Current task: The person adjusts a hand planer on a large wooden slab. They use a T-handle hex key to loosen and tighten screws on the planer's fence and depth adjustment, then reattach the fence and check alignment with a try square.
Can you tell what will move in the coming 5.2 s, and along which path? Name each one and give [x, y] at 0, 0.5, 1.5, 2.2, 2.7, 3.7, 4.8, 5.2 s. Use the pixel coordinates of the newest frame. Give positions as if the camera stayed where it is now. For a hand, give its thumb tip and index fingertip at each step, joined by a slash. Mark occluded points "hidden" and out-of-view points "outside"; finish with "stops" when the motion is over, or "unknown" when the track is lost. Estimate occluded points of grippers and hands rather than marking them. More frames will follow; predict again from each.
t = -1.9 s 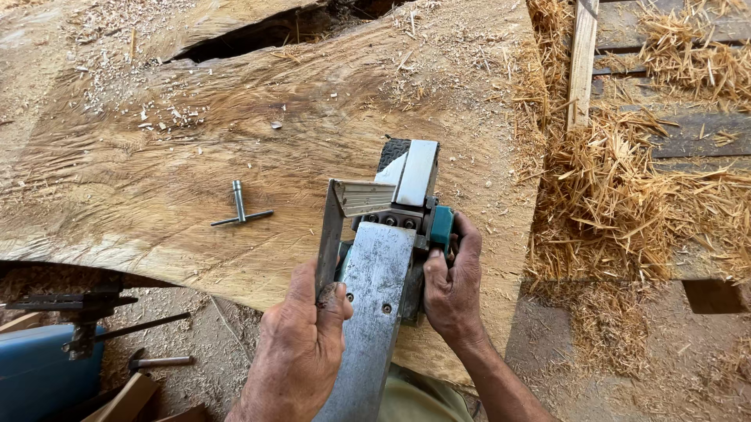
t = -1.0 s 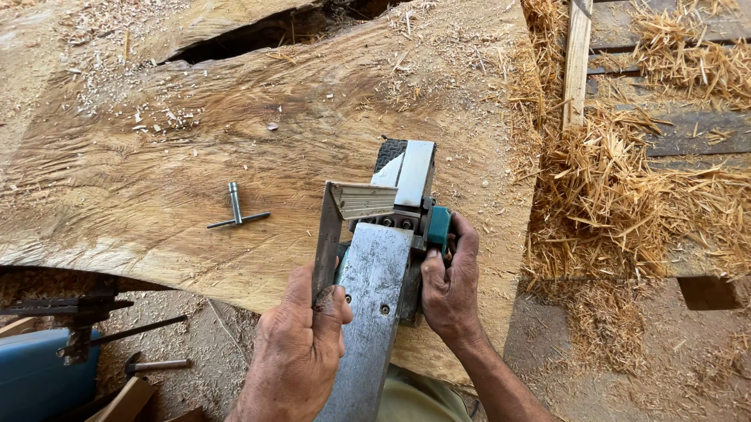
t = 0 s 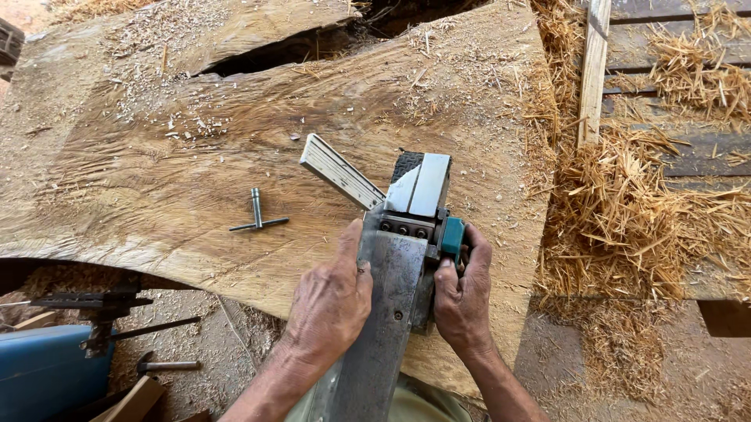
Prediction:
metal try square: [366, 229] [368, 221] [362, 225] [352, 230] [351, 229] [335, 228] [368, 221] [369, 221]
left hand: [360, 271]/[344, 217] [368, 279]/[352, 219] [356, 295]/[376, 238] [358, 296]/[353, 252] [360, 294]/[352, 251] [324, 244]/[351, 240] [365, 277]/[349, 225] [368, 275]/[351, 219]

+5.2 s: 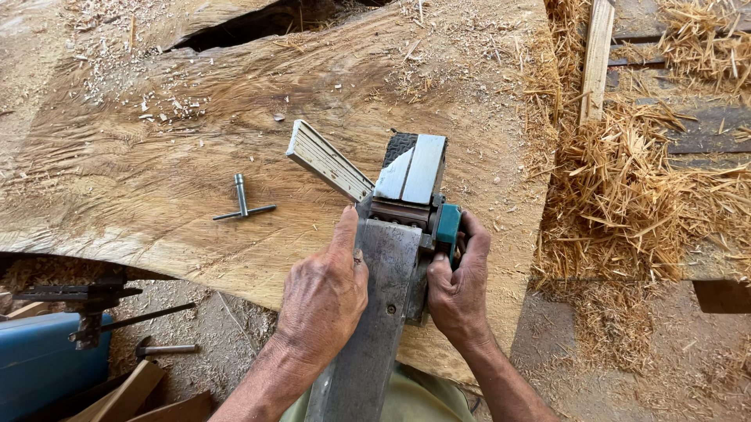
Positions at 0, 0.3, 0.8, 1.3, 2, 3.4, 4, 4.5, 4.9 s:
metal try square: [360, 207] [369, 212] [406, 233] [407, 234] [375, 227] [344, 221] [337, 221] [338, 223] [327, 221]
left hand: [361, 264]/[341, 206] [367, 268]/[354, 205] [389, 286]/[386, 218] [391, 285]/[388, 217] [358, 269]/[351, 203] [352, 297]/[335, 247] [346, 296]/[336, 255] [347, 285]/[331, 248] [335, 288]/[337, 260]

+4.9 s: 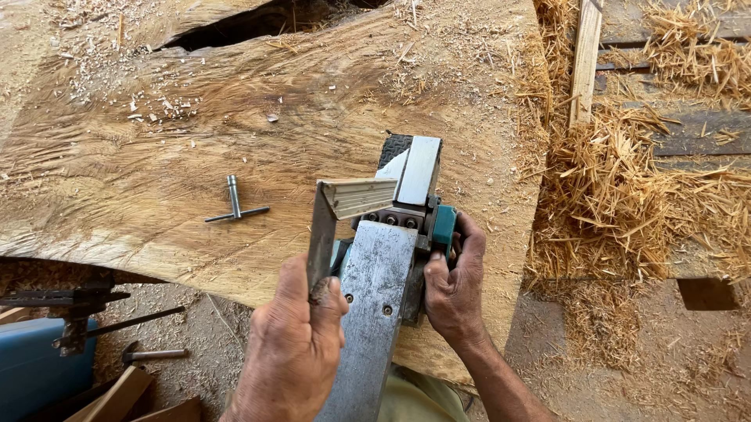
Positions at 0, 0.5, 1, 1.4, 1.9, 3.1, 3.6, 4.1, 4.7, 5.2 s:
metal try square: [323, 223] [337, 225] [358, 207] [358, 206] [358, 207] [403, 233] [328, 212] [352, 231] [343, 225] [338, 215]
left hand: [331, 290]/[333, 262] [338, 260]/[341, 244] [353, 263]/[338, 202] [352, 267]/[337, 203] [355, 267]/[338, 206] [385, 284]/[378, 214] [330, 272]/[351, 225] [363, 299]/[351, 241] [356, 294]/[350, 243] [344, 265]/[345, 228]

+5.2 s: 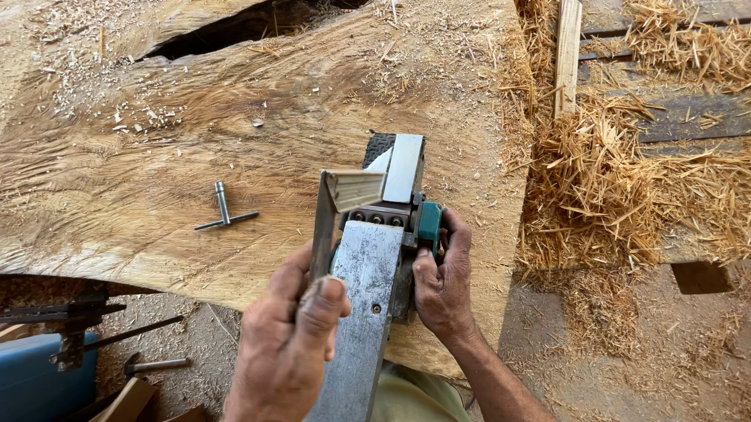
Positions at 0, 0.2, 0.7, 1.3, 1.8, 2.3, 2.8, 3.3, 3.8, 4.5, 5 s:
metal try square: [325, 217] [330, 216] [395, 236] [393, 236] [364, 219] [332, 225] [327, 223] [331, 224] [374, 241] [396, 233] [395, 232]
left hand: [333, 266]/[333, 229] [330, 251]/[345, 235] [378, 284]/[366, 216] [383, 288]/[372, 219] [354, 269]/[354, 211] [339, 290]/[336, 244] [347, 291]/[339, 249] [334, 283]/[333, 250] [371, 282]/[365, 257] [392, 280]/[379, 218] [383, 281]/[370, 220]

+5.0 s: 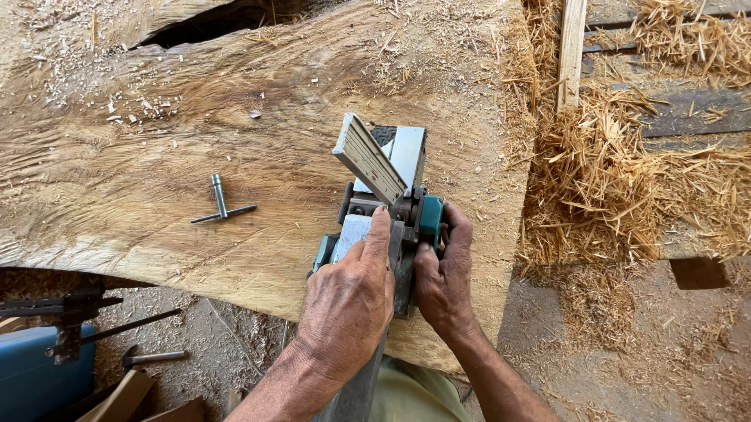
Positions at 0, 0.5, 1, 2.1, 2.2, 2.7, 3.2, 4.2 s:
metal try square: [394, 226] [341, 204] [345, 205] [344, 202] [344, 202] [344, 203] [345, 204] [316, 222]
left hand: [382, 275]/[369, 214] [347, 258]/[325, 202] [347, 258]/[325, 199] [346, 255]/[325, 202] [345, 257]/[324, 202] [346, 258]/[326, 203] [343, 256]/[322, 198] [329, 280]/[314, 229]

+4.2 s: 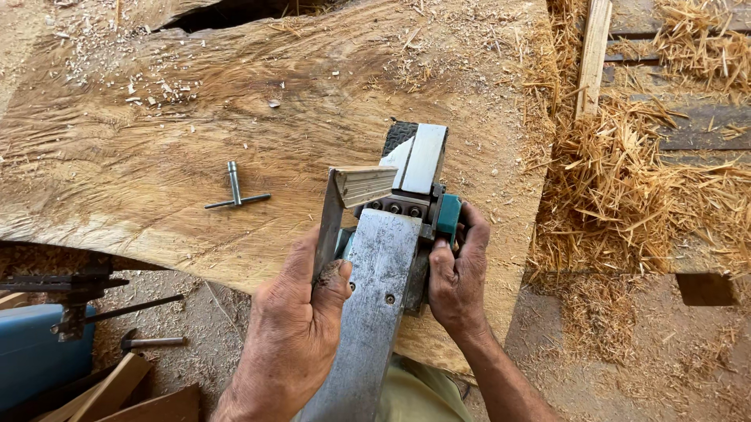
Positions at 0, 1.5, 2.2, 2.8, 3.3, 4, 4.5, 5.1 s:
metal try square: [332, 215] [351, 211] [362, 200] [362, 198] [407, 222] stops
left hand: [342, 273]/[329, 221] [344, 240]/[340, 209] [362, 252]/[345, 196] [363, 252]/[345, 195] [392, 265]/[393, 203] [387, 270]/[390, 203] [388, 268]/[391, 201] [391, 265]/[393, 200]

